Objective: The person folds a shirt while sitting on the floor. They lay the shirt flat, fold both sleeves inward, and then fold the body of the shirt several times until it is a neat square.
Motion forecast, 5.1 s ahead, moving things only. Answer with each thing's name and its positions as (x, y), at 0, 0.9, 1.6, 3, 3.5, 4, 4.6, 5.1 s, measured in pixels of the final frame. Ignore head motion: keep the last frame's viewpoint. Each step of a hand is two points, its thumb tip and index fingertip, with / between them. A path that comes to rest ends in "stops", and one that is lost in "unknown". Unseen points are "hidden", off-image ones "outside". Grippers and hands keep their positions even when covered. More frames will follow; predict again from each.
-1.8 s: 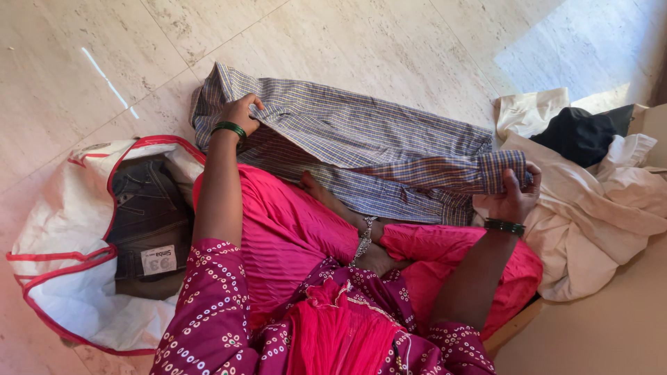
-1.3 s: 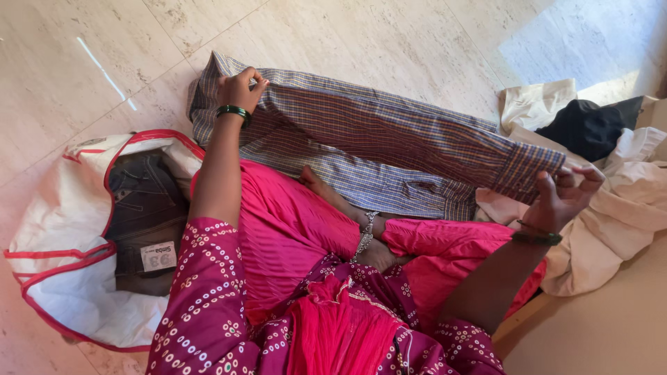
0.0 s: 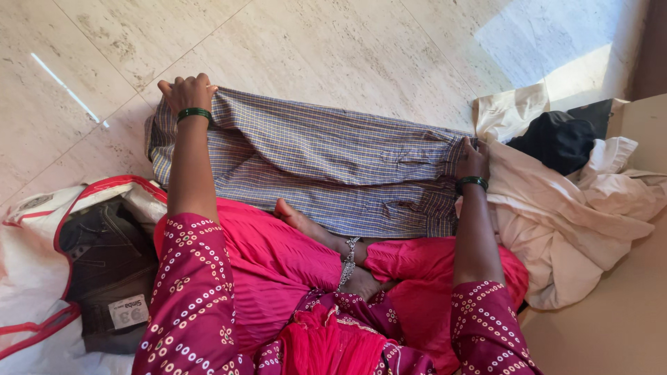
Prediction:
grey checked button-up shirt: (313, 162) (311, 147) (306, 128) (298, 132) (315, 134) (327, 132) stops
left hand: (215, 85)/(205, 88) (239, 133)/(193, 110) (216, 140)/(178, 96) (429, 154)/(432, 125) (438, 124)/(442, 129) (360, 127)/(381, 127) (372, 118)/(378, 119) (378, 116)/(380, 111)
right hand: (467, 152)/(464, 136) (364, 154)/(385, 132) (362, 136)/(382, 114) (426, 148)/(435, 138) (421, 157)/(445, 132) (373, 162)/(387, 133) (418, 151)/(428, 136) (430, 161)/(432, 159)

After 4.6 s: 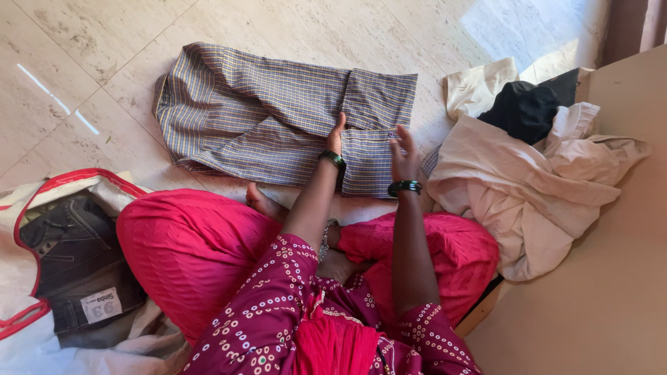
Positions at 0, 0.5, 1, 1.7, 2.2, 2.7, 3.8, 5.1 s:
grey checked button-up shirt: (290, 122) (294, 122) (295, 126) (349, 152) (312, 144) (290, 141) (351, 149) (353, 130)
left hand: (340, 108)/(349, 108) (347, 106)/(350, 100) (390, 155)/(376, 129) (405, 132)/(423, 124) (321, 128)/(340, 117) (270, 130)/(275, 129) (303, 145)/(296, 149) (292, 151)/(288, 157)
right hand: (390, 142)/(399, 125) (405, 151)/(408, 149) (394, 153)/(399, 146) (405, 151)/(426, 121) (326, 141)/(353, 103) (267, 153)/(274, 118) (399, 175)/(436, 179) (408, 168)/(409, 168)

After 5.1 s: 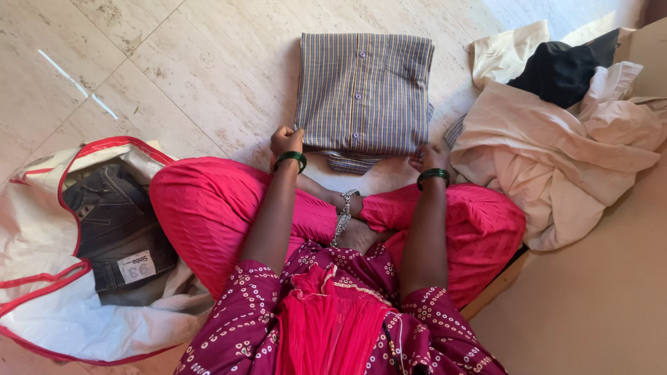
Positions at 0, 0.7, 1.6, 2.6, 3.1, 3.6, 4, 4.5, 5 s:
grey checked button-up shirt: (363, 98) (359, 121) stops
left hand: (301, 128)/(297, 134) (346, 139)/(345, 112) (349, 150)/(342, 117) (360, 177)/(350, 133) (360, 176)/(353, 130) (353, 160)/(354, 127) (346, 141)/(346, 113) (326, 75)/(313, 48) (365, 148)/(356, 116)
right hand: (421, 141)/(422, 142) (335, 139)/(341, 113) (416, 111)/(443, 102) (356, 103)/(363, 74) (406, 91)/(429, 80) (357, 128)/(366, 107) (354, 127)/(361, 106) (351, 124)/(355, 103) (357, 120)/(363, 99)

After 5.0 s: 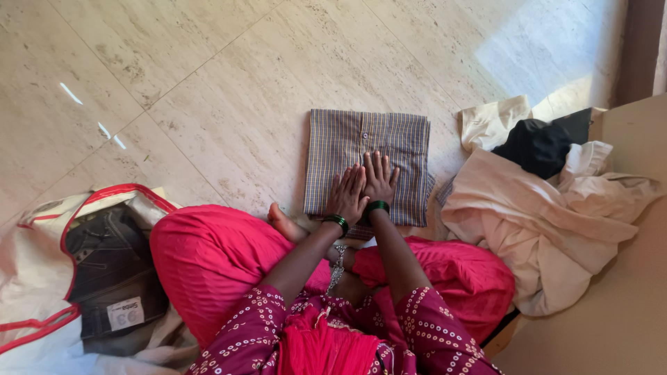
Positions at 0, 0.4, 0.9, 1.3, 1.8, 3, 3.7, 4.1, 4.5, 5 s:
left hand: (367, 197)/(360, 168) (356, 200)/(345, 170) (357, 206)/(350, 177) (369, 205)/(369, 177) (366, 198)/(362, 167) (372, 235)/(366, 196) (375, 230)/(372, 191) (370, 236)/(368, 202) (349, 213)/(345, 188) (332, 180)/(314, 157)
right hand: (361, 171)/(368, 152) (418, 185)/(441, 184) (425, 171)/(422, 175) (401, 172)/(416, 158) (392, 165)/(413, 149) (368, 170)/(382, 147) (400, 163)/(426, 157) (363, 191)/(378, 173) (361, 194)/(363, 175) (357, 181)/(367, 160)

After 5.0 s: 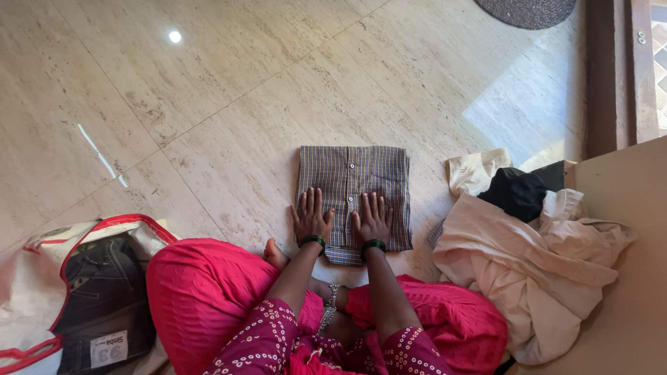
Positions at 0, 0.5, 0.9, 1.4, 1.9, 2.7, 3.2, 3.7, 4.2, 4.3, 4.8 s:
left hand: (332, 210)/(317, 188) (322, 208)/(310, 186) (337, 229)/(329, 201) (354, 272)/(354, 233) (363, 273)/(360, 225) (355, 268)/(353, 230) (345, 240)/(343, 217) (346, 199)/(341, 176) (308, 196)/(297, 175) (313, 206)/(298, 185) (343, 272)/(343, 242)
right hand: (355, 212)/(365, 193) (372, 216)/(393, 201) (374, 226)/(395, 212) (343, 220)/(351, 197) (355, 201)/(358, 179) (364, 227)/(381, 211) (349, 230)/(357, 211) (347, 227)/(356, 208) (347, 226)/(355, 208) (346, 227)/(354, 208) (341, 233)/(353, 209)

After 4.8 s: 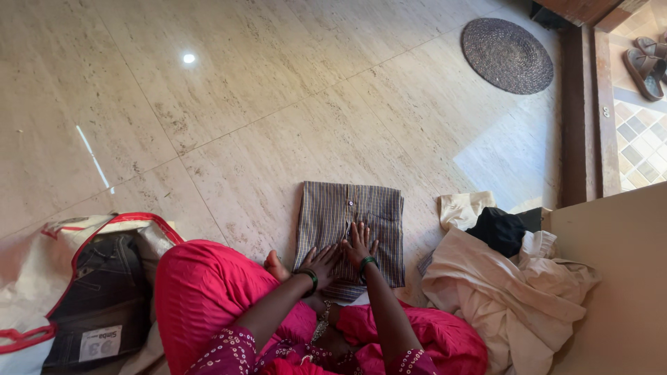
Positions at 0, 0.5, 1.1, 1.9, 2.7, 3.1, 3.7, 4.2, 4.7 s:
left hand: (339, 277)/(340, 249) (334, 284)/(340, 252) (341, 282)/(344, 244) (343, 273)/(346, 241) (339, 264)/(338, 239) (336, 246)/(332, 221) (332, 230)/(324, 205) (329, 242)/(323, 216) (338, 259)/(337, 236)
right hand: (340, 239)/(353, 219) (340, 247)/(354, 227) (348, 237)/(357, 219) (349, 234)/(359, 217) (332, 257)/(344, 235) (334, 244)/(345, 223) (369, 231)/(387, 217) (365, 239)/(384, 225) (332, 251)/(342, 229)

